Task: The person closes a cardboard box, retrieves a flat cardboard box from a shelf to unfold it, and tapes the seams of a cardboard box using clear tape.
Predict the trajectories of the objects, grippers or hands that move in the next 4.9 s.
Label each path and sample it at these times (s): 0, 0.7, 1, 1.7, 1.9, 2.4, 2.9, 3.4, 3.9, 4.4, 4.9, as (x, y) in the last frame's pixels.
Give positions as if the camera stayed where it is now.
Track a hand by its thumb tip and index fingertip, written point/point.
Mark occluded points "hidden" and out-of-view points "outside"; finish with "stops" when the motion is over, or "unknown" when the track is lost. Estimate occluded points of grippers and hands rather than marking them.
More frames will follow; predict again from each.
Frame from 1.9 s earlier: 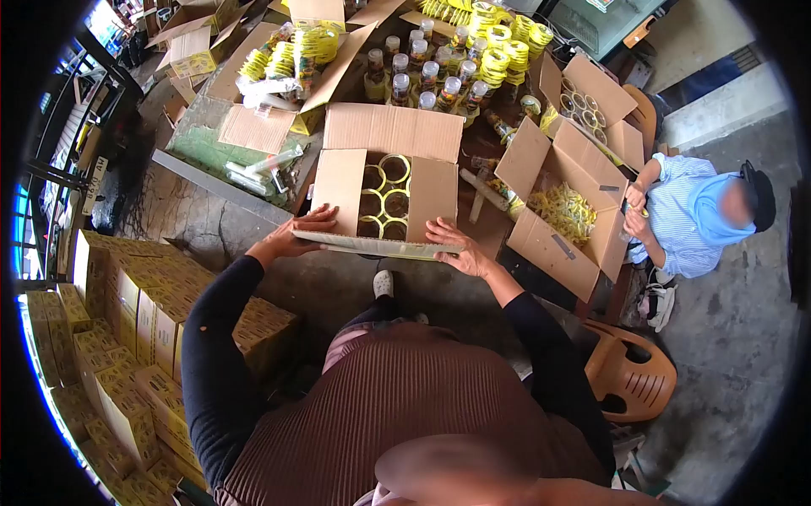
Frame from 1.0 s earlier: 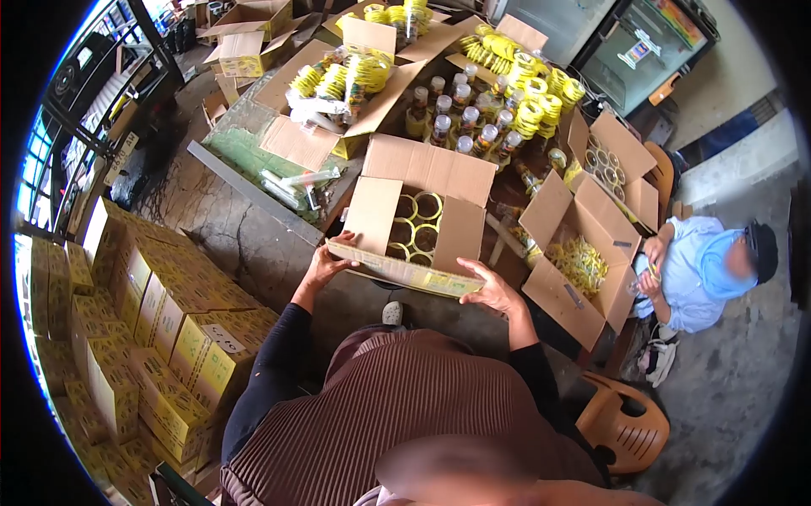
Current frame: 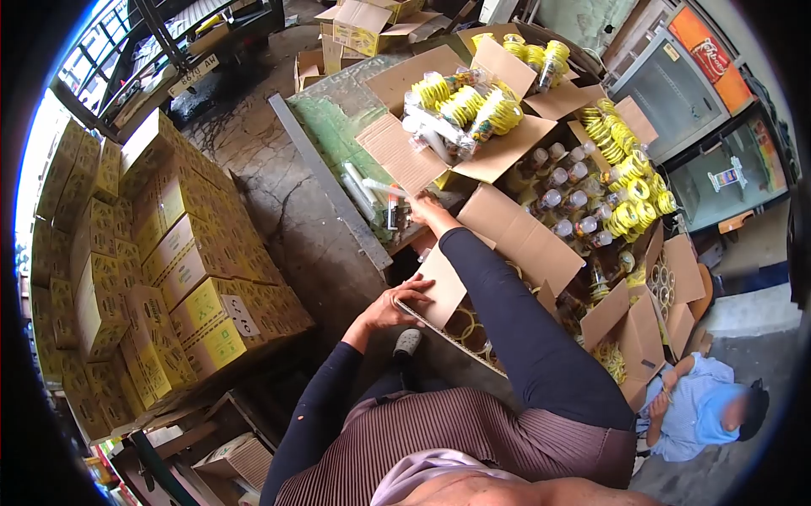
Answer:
yellow-printed cardboard box filled with jars: (479, 288) (490, 301) stops
white plastic-wrapped tube: (387, 190) (534, 281) (505, 307) (477, 286) (491, 293) (508, 297) (491, 313) (488, 305) (485, 303) (492, 301) (492, 301)
right hand: (404, 202)/(408, 198) (552, 291)/(557, 273) (515, 309)/(513, 303) (472, 285)/(475, 287) (493, 291)/(497, 293) (538, 290)/(544, 283) (511, 315)/(520, 306) (501, 312)/(505, 299) (501, 312)/(506, 309) (529, 333)/(532, 315) (517, 321)/(510, 304)

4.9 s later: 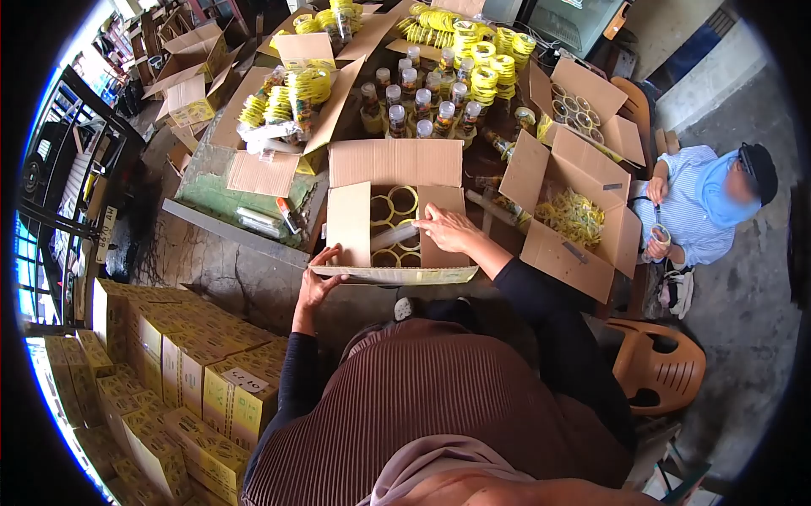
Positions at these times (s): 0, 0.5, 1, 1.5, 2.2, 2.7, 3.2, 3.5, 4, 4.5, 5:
left hand: (348, 274)/(337, 248) (344, 270)/(335, 244) (344, 259)/(333, 243) (345, 249)/(323, 228) (369, 255)/(368, 237) (397, 268)/(379, 240) (397, 268)/(379, 241) (397, 267)/(379, 240) (393, 263)/(380, 241) (387, 259)/(381, 241) (387, 259)/(382, 242)
right hand: (431, 230)/(414, 220) (428, 238)/(429, 215) (441, 259)/(432, 231) (439, 245)/(440, 228) (440, 244)/(448, 217) (417, 188)/(423, 164) (401, 164)/(401, 143) (408, 213)/(402, 196) (408, 234)/(402, 219) (403, 235)/(405, 218) (427, 233)/(428, 226)

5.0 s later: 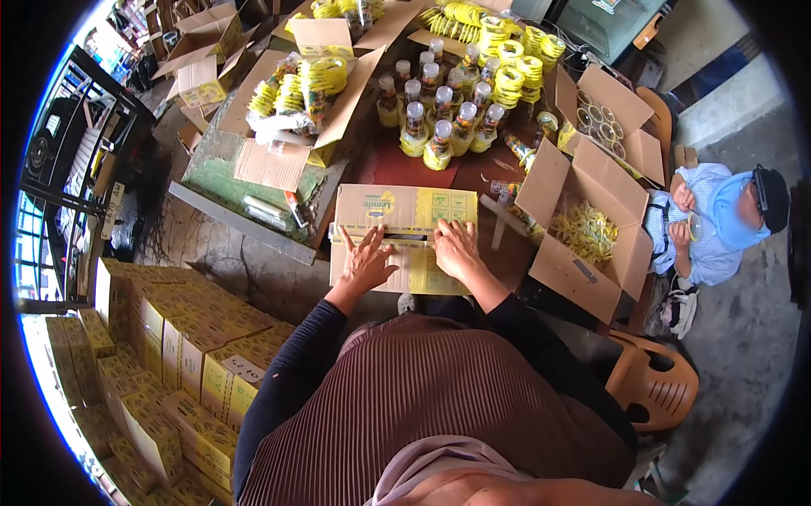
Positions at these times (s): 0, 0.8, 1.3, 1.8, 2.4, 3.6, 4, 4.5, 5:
yellow-printed cardboard box filled with jars: (404, 238) (404, 238) (405, 237) (404, 237) (405, 238) (434, 242) (420, 263) (263, 264) (144, 147)
left hand: (394, 265)/(390, 247) (384, 252)/(389, 247) (359, 238)/(342, 202) (354, 243)/(346, 212) (346, 239)/(345, 214) (379, 248)/(373, 222) (362, 290)/(349, 264) (217, 320)/(195, 295) (129, 197)/(118, 192)
right hand: (438, 241)/(440, 233) (461, 247)/(473, 220) (461, 247)/(473, 222) (461, 245)/(472, 221) (466, 247)/(473, 222) (496, 245)/(500, 218) (488, 240)/(483, 210) (326, 209)/(309, 176) (172, 97)/(162, 86)

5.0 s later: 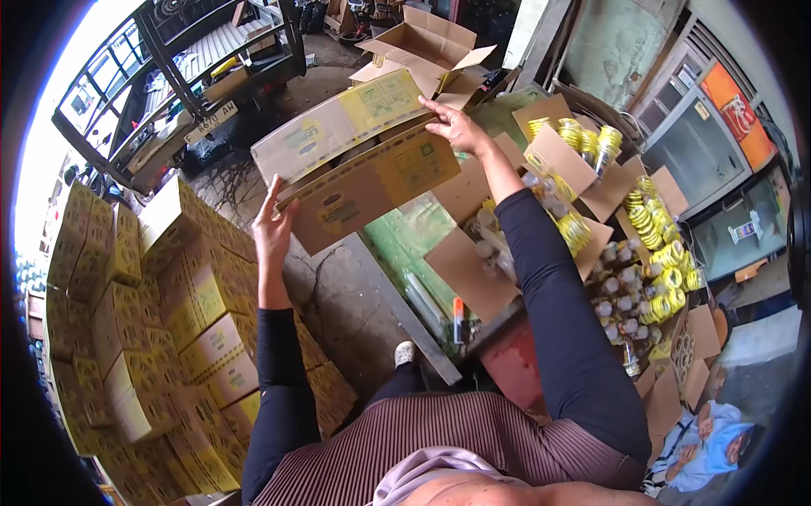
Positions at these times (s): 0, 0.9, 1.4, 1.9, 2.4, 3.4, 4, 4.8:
yellow-printed cardboard box filled with jars: (359, 158) (393, 167) (393, 167) (393, 167) (393, 167) (393, 167) hidden hidden
left hand: (295, 199)/(277, 175) (359, 181)/(332, 163) (364, 187)/(326, 166) (405, 226)/(398, 234) (535, 372)/(521, 381) (564, 454)/(579, 439) (590, 432)/(586, 424) (594, 439)/(586, 439)
right hand: (426, 124)/(418, 95) (436, 131)/(449, 112) (495, 142)/(498, 126) (603, 301)/(604, 293) (614, 435)/(599, 426) (608, 453)/(622, 445) outside unknown

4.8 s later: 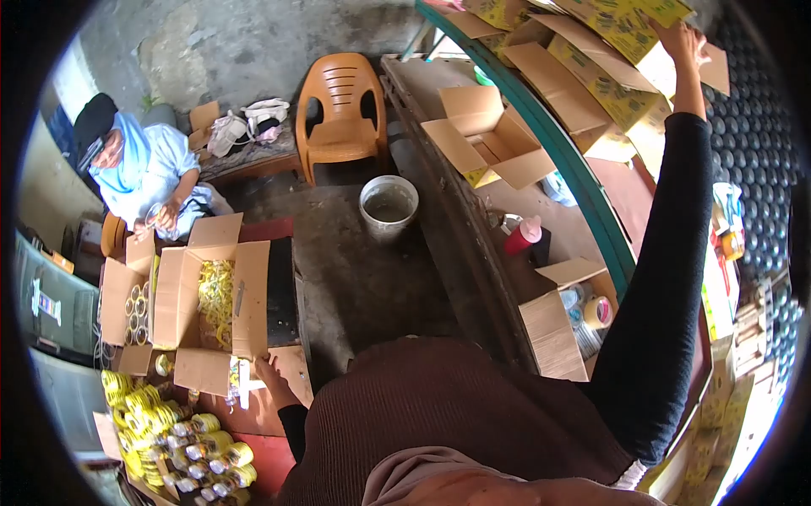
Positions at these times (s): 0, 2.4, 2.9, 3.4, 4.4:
empty yellow-printed cardboard box: (630, 28) hidden hidden (363, 164) (303, 269)

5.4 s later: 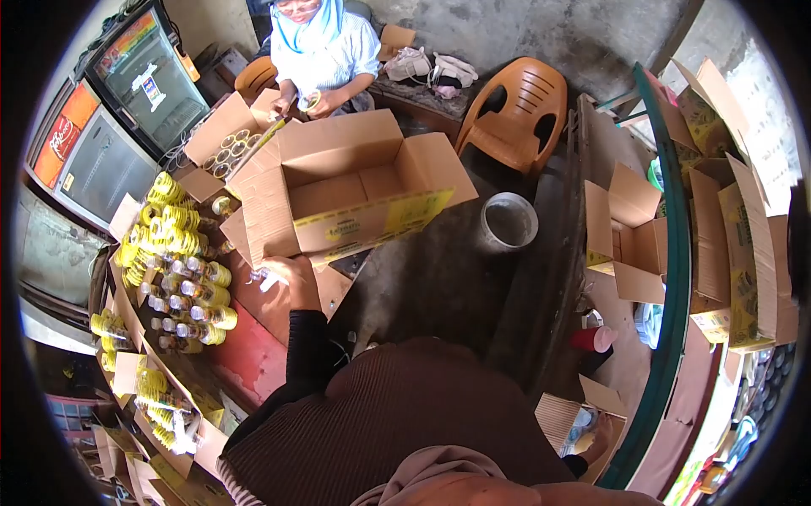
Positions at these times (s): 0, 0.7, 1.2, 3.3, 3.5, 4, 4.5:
empty yellow-printed cardboard box: (352, 192) (361, 182) (334, 184) hidden hidden hidden hidden
roll of clear packing tape: (587, 443) (606, 449) (578, 358) (546, 329) (549, 336) (551, 262) (408, 217)
left hand: (256, 250)/(261, 232) (259, 229)/(266, 214) (248, 251)/(251, 235) unknown
right hand: (593, 418)/(599, 422) (611, 437)/(617, 442) (578, 371)/(586, 360) (542, 346)/(548, 336) (542, 352)/(548, 346) (536, 290)/(545, 281) (425, 245)/(423, 232)

